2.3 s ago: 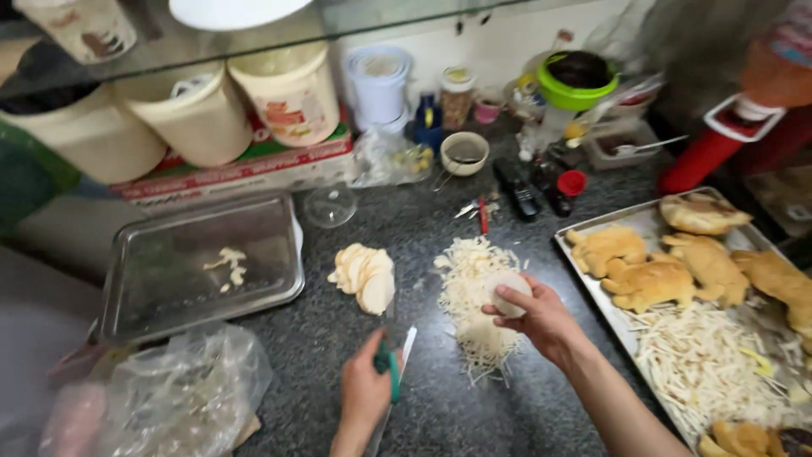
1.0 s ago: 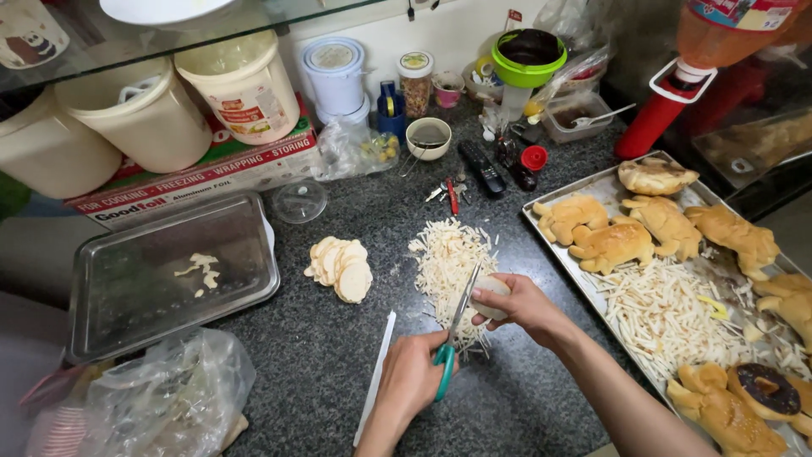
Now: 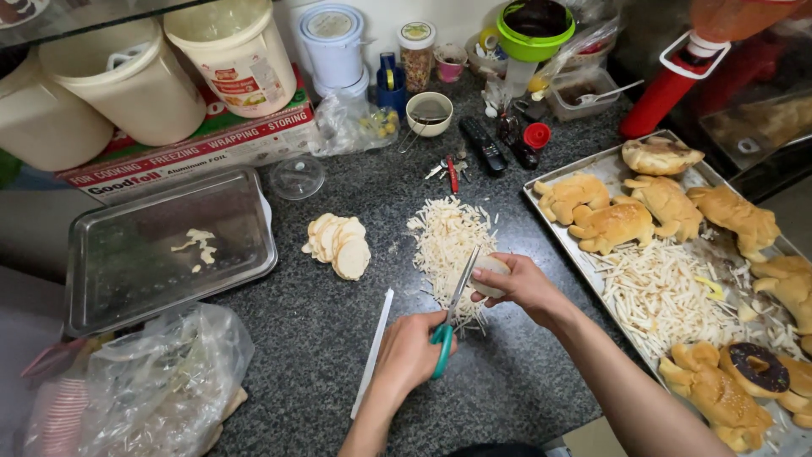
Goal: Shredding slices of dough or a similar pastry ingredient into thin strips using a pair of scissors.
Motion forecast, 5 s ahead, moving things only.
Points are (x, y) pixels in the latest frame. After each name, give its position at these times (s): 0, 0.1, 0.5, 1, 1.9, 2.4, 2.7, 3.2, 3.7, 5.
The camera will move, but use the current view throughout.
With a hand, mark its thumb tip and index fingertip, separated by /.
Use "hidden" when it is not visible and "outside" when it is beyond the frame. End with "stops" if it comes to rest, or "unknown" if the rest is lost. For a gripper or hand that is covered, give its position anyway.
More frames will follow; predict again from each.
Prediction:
left hand: (448, 345)/(449, 340) (449, 344)/(454, 327) (445, 341)/(443, 326) (448, 344)/(447, 339) (448, 344)/(443, 322) (448, 350)/(454, 335) (444, 341)/(446, 328) (450, 345)/(446, 330) (450, 347)/(454, 326) (446, 344)/(447, 320)

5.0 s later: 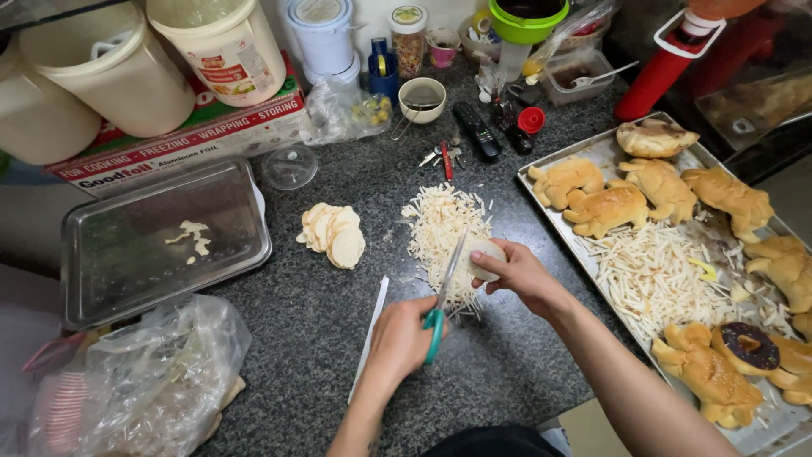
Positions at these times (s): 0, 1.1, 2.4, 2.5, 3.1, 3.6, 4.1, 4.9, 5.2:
left hand: (442, 329)/(443, 305) (443, 330)/(447, 312) (442, 325)/(438, 301) (448, 329)/(441, 305) (442, 336)/(447, 324) (442, 329)/(435, 304) (448, 331)/(448, 316) (448, 335)/(448, 330) (443, 327)/(438, 304)

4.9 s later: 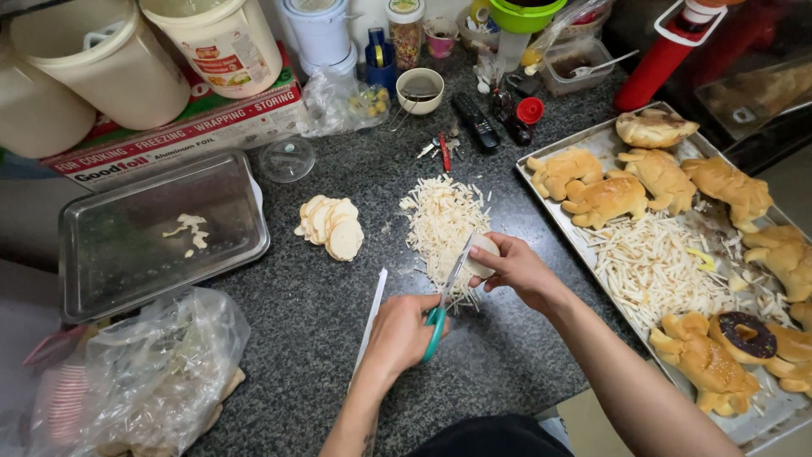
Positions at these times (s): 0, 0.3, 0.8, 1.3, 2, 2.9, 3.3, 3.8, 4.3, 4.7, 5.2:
left hand: (446, 327)/(446, 323) (442, 320)/(436, 297) (449, 326)/(445, 307) (449, 324)/(446, 323) (448, 326)/(446, 310) (449, 323)/(447, 322) (445, 324)/(439, 299) (449, 323)/(444, 302) (451, 322)/(445, 325) (444, 321)/(436, 297) (448, 326)/(445, 314)

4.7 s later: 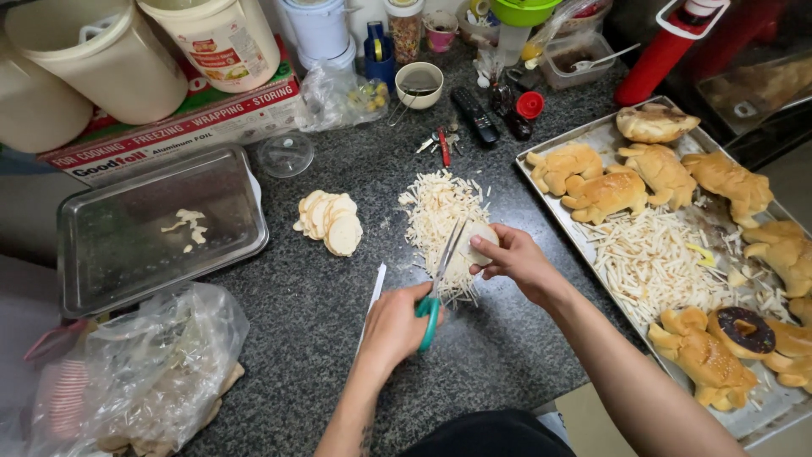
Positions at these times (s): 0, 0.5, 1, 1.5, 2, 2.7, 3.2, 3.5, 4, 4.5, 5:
left hand: (443, 315)/(435, 292) (446, 320)/(444, 309) (446, 317)/(442, 315) (448, 320)/(441, 297) (448, 318)/(441, 322) (451, 321)/(443, 299) (448, 319)/(445, 316) (449, 319)/(447, 319) (445, 320)/(436, 296) (451, 320)/(439, 328) (438, 314)/(436, 296)

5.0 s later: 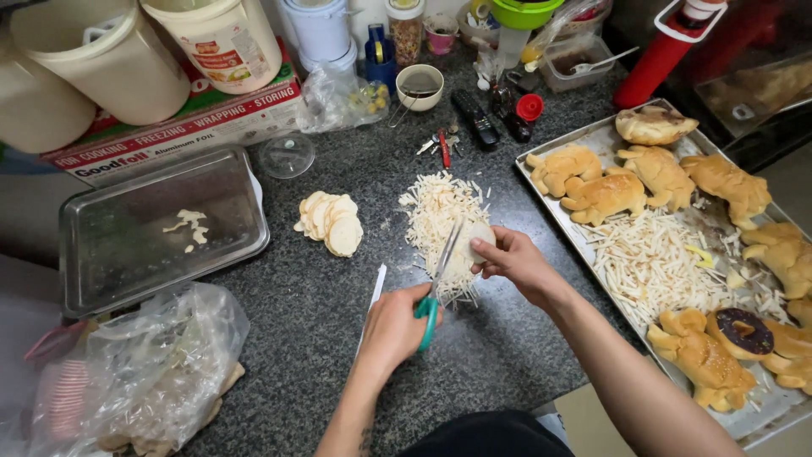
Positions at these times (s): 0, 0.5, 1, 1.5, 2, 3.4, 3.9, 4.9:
left hand: (438, 314)/(436, 296) (448, 317)/(439, 295) (447, 320)/(445, 313) (442, 314)/(442, 303) (452, 319)/(443, 301) (450, 318)/(445, 300) (448, 315)/(448, 304) (456, 319)/(447, 325)

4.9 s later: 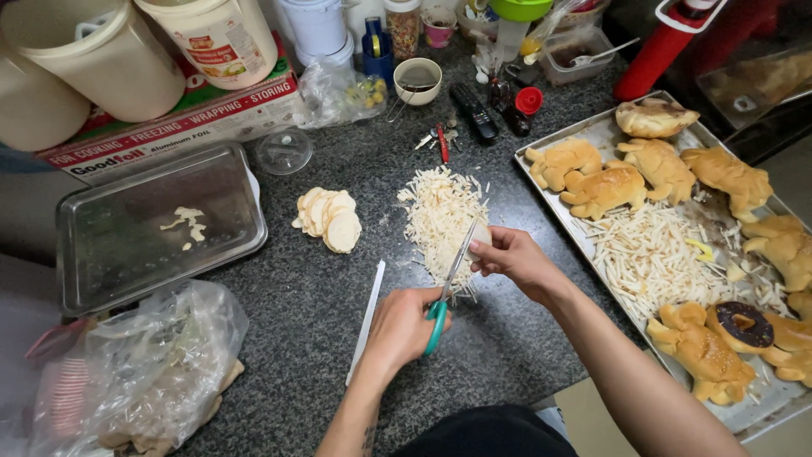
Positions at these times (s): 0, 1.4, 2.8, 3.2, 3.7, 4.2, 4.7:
scissors with teal handles: (447, 288) (432, 270) (448, 279) (450, 281) (444, 276) (449, 279) (452, 279)
small stack of round white dough slices: (480, 240) (511, 217) (483, 227) stops
left hand: (455, 314)/(446, 321) (444, 300)/(431, 273) (455, 309)/(450, 301) (455, 309)/(448, 308) (448, 308)/(442, 279) (454, 308)/(452, 292) (454, 309)/(452, 308)
right hand: (471, 246)/(472, 245) (506, 217)/(508, 218) (474, 233)/(474, 232) (477, 233)/(477, 235) (479, 227)/(482, 227) (477, 231)/(478, 231) (478, 233)/(481, 236)

